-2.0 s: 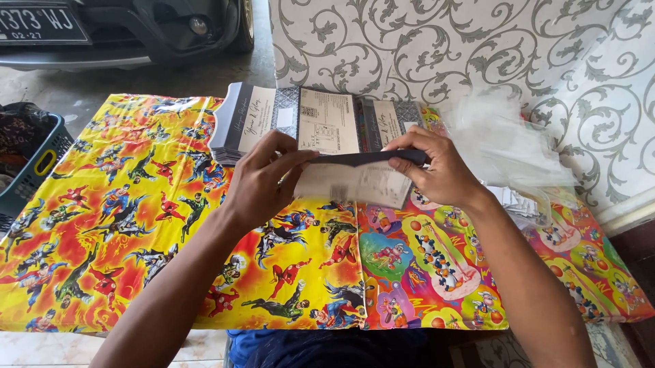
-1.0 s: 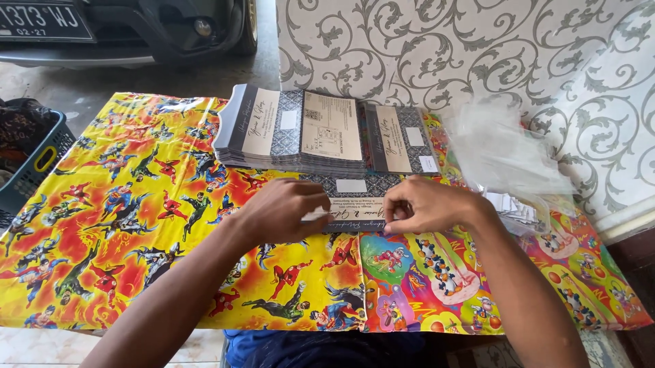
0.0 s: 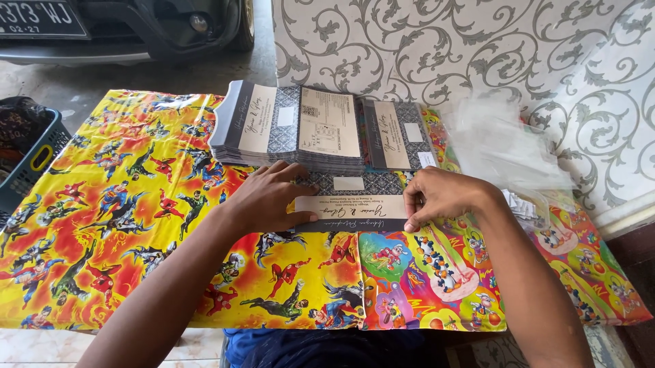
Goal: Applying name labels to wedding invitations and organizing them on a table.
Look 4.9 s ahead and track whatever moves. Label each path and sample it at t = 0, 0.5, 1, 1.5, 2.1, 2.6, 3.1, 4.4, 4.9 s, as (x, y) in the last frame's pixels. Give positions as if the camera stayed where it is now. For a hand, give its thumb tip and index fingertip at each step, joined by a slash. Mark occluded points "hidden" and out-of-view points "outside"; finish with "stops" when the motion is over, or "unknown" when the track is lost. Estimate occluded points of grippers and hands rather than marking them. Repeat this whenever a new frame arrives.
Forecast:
right hand: (408, 233)/(415, 226) (403, 231)/(408, 229) (379, 231)/(387, 231) (317, 230)/(345, 227) (298, 228)/(327, 228) (351, 231)/(370, 218) (409, 234)/(415, 216) (382, 230)/(394, 216) (307, 231)/(342, 226)

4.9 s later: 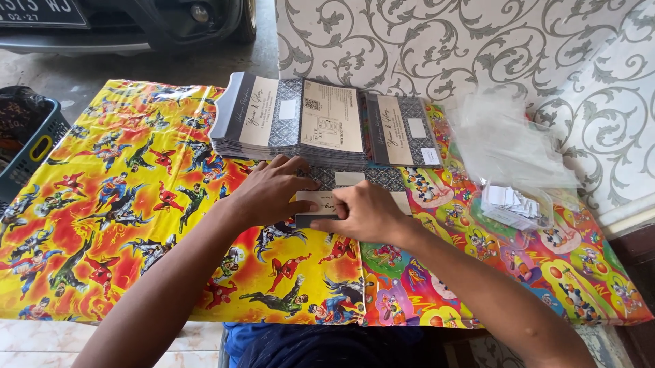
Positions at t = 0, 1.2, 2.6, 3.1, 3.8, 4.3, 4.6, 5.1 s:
folded navy and cream wedding invitation: (350, 198) (351, 198) (348, 219) stops
left hand: (313, 205)/(318, 189) (315, 205)/(319, 189) (306, 218)/(318, 205) stops
right hand: (309, 225)/(344, 220) (361, 228)/(379, 215) (413, 199)/(419, 198) (399, 200)/(407, 199) (324, 178)/(346, 183) (313, 170)/(323, 181) (323, 176)/(353, 183) (388, 198)/(415, 202)

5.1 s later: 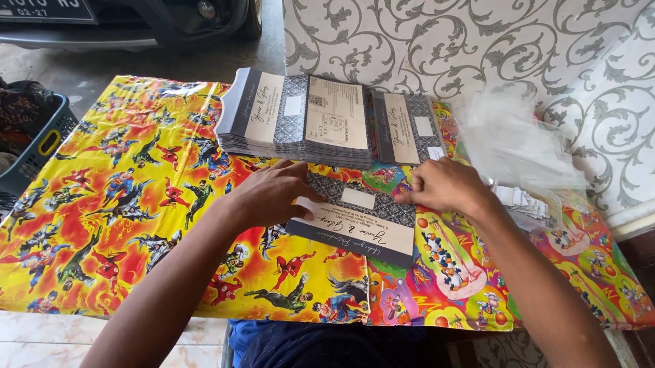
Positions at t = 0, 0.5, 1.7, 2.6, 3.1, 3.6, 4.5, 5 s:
folded navy and cream wedding invitation: (354, 219) (355, 219) (354, 218) (354, 218) (354, 219) (362, 194) (349, 208) (350, 209)
left hand: (314, 217)/(322, 203) (314, 217)/(323, 202) (313, 217)/(323, 203) (311, 215)/(322, 202) (325, 212)/(330, 196) (332, 197)/(332, 147) (323, 211)/(326, 170) (317, 224)/(316, 184)
right hand: (395, 196)/(422, 200) (412, 202)/(433, 207) (315, 168)/(333, 181) (398, 197)/(423, 201) (402, 213)/(403, 193) (401, 194)/(400, 168) (416, 232)/(426, 227) (411, 237)/(421, 233)

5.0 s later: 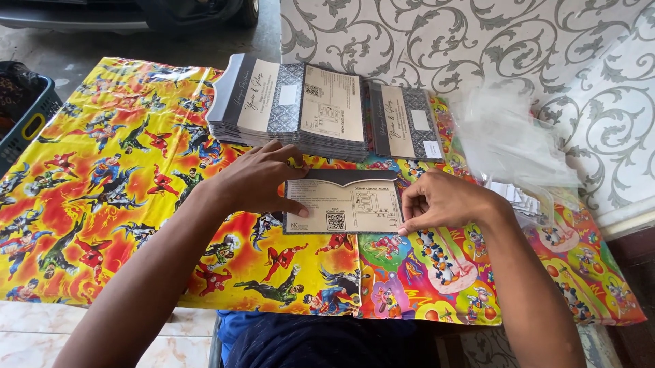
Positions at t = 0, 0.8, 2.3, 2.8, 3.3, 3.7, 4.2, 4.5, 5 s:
left hand: (309, 217)/(309, 176) (305, 206)/(307, 177) (305, 206)/(308, 182) (300, 205)/(303, 191) (295, 211)/(295, 191) (289, 214)/(296, 187) stops
right hand: (403, 232)/(413, 228) (325, 232)/(350, 230) (415, 182)/(437, 189) (395, 172)/(411, 173) (346, 168)/(371, 170) (302, 169)/(320, 171) (290, 168)/(309, 170) (332, 172)/(356, 169) (401, 180)/(415, 177)

